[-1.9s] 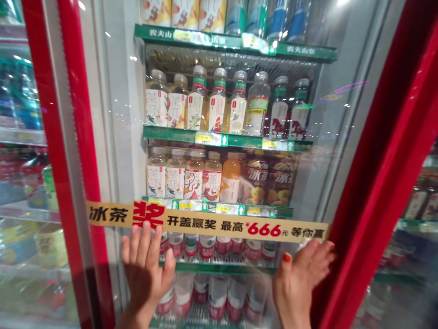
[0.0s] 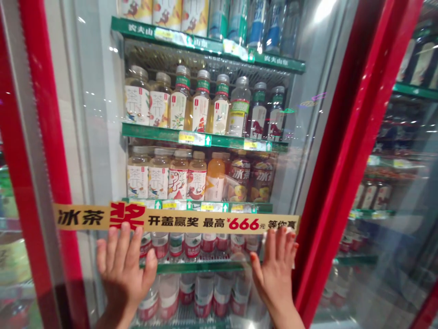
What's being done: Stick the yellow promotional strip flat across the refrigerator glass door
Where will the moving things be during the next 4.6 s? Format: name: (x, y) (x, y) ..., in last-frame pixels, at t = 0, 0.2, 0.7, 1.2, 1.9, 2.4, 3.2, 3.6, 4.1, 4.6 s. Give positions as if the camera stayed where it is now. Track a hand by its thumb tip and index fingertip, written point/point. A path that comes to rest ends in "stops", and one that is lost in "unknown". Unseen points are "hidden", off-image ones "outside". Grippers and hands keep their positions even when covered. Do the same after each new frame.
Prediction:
white tissue wipe: (278, 244) (260, 228) (242, 220) (225, 228) (195, 237) (192, 244) (250, 213) (281, 252) (271, 279) (253, 292)
left hand: (151, 247)/(138, 232) (152, 246)/(139, 230) (152, 246)/(138, 231) (152, 247)/(138, 230) (136, 263)/(124, 246) stops
right hand: (248, 247)/(267, 228) (228, 238)/(247, 214) (208, 237)/(224, 210) (191, 240)/(209, 213) (159, 257)/(166, 224) (155, 269)/(154, 237) (216, 229)/(235, 204) (255, 260)/(276, 244) (248, 287)/(268, 273) (232, 301)/(243, 281)

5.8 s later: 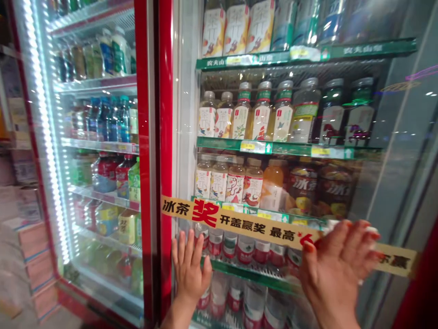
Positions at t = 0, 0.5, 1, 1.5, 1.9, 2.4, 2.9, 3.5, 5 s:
white tissue wipe: (350, 239) (340, 220) (381, 228) (313, 208) (217, 211) (206, 170) (268, 191) (325, 206) (328, 238)
left hand: (203, 253)/(202, 237) (204, 252)/(201, 238) (204, 252)/(201, 239) (204, 252)/(202, 237) (204, 254)/(202, 239) (203, 253)/(201, 240) (220, 231)/(221, 214) (220, 202)/(220, 179) (220, 202)/(219, 180)
right hand: (303, 248)/(343, 226) (292, 226)/(330, 205) (320, 229)/(376, 215) (262, 221)/(282, 189) (192, 253)/(187, 208) (172, 211)/(172, 167) (233, 228)/(231, 182) (293, 252)/(278, 201) (281, 271)/(292, 227)

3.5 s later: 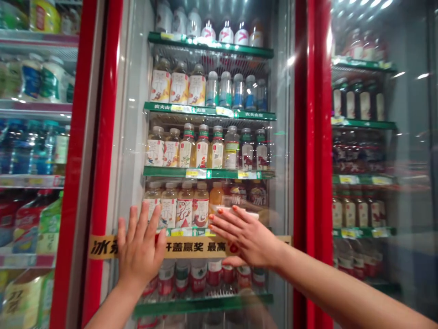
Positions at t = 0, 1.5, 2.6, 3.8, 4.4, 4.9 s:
white tissue wipe: (240, 218) (245, 242) (250, 279) (159, 236) (147, 282) (117, 276)
left hand: (163, 230)/(159, 209) (163, 231)/(158, 209) (164, 233)/(160, 209) (182, 261)/(157, 231) (172, 302)/(150, 259) (161, 287)/(134, 255)
right hand: (221, 261)/(208, 220) (217, 283)/(221, 239) (223, 295)/(237, 266) (259, 265)/(268, 242) unknown

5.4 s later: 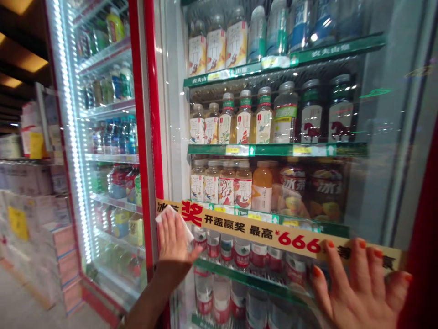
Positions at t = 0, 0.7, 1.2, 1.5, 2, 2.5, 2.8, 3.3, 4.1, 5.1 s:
white tissue wipe: (173, 224) (199, 218) (196, 204) (172, 211) (181, 211) (184, 206) (198, 240) (208, 245) (207, 238) (206, 226)
left hand: (209, 248)/(184, 215) (228, 255)/(207, 213) (219, 224)/(202, 199) (200, 228)/(182, 203) (214, 236)/(186, 207) (218, 231)/(184, 201) (228, 267)/(199, 228) (243, 274)/(213, 232) (236, 273)/(211, 236) (237, 260)/(209, 223)

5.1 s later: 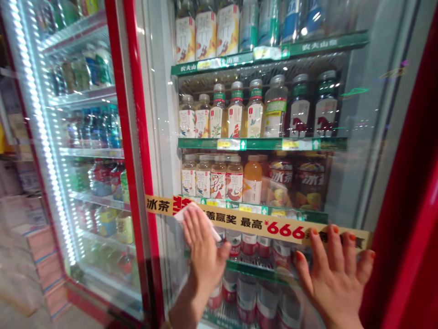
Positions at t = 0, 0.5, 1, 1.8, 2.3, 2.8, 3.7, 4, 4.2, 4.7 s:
white tissue wipe: (196, 221) (185, 222) (178, 221) (189, 240) (197, 222) (202, 200) (266, 202) (256, 131) (294, 199) (333, 168)
left hand: (228, 252)/(199, 218) (221, 249)/(193, 219) (213, 243)/(185, 217) (222, 258)/(199, 226) (207, 233)/(207, 212) (227, 223)/(214, 191) (256, 249)/(283, 212) (275, 190)/(284, 139) (280, 227)/(312, 203) (310, 196)/(338, 177)
right hand: (296, 253)/(315, 232) (296, 253)/(315, 232) (297, 252)/(316, 231) (297, 253)/(314, 233) (293, 253)/(313, 233) (277, 218)/(290, 190) (285, 216)/(328, 193) (285, 216)/(333, 194) (286, 219)/(337, 199) (298, 223)/(350, 208)

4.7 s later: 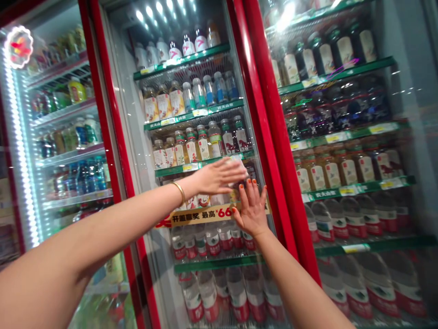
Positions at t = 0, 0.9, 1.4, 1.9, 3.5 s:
white tissue wipe: (236, 171) (173, 227) (165, 250) (161, 252) (160, 216)
left hand: (229, 188)/(241, 175) (188, 239)/(172, 213) (186, 253)/(166, 237) (185, 252)/(164, 242) (185, 224)/(164, 211)
right hand: (233, 206)/(240, 188) (229, 205)/(230, 186) (230, 218)/(232, 199) (233, 220)/(233, 202) (231, 223)/(232, 203)

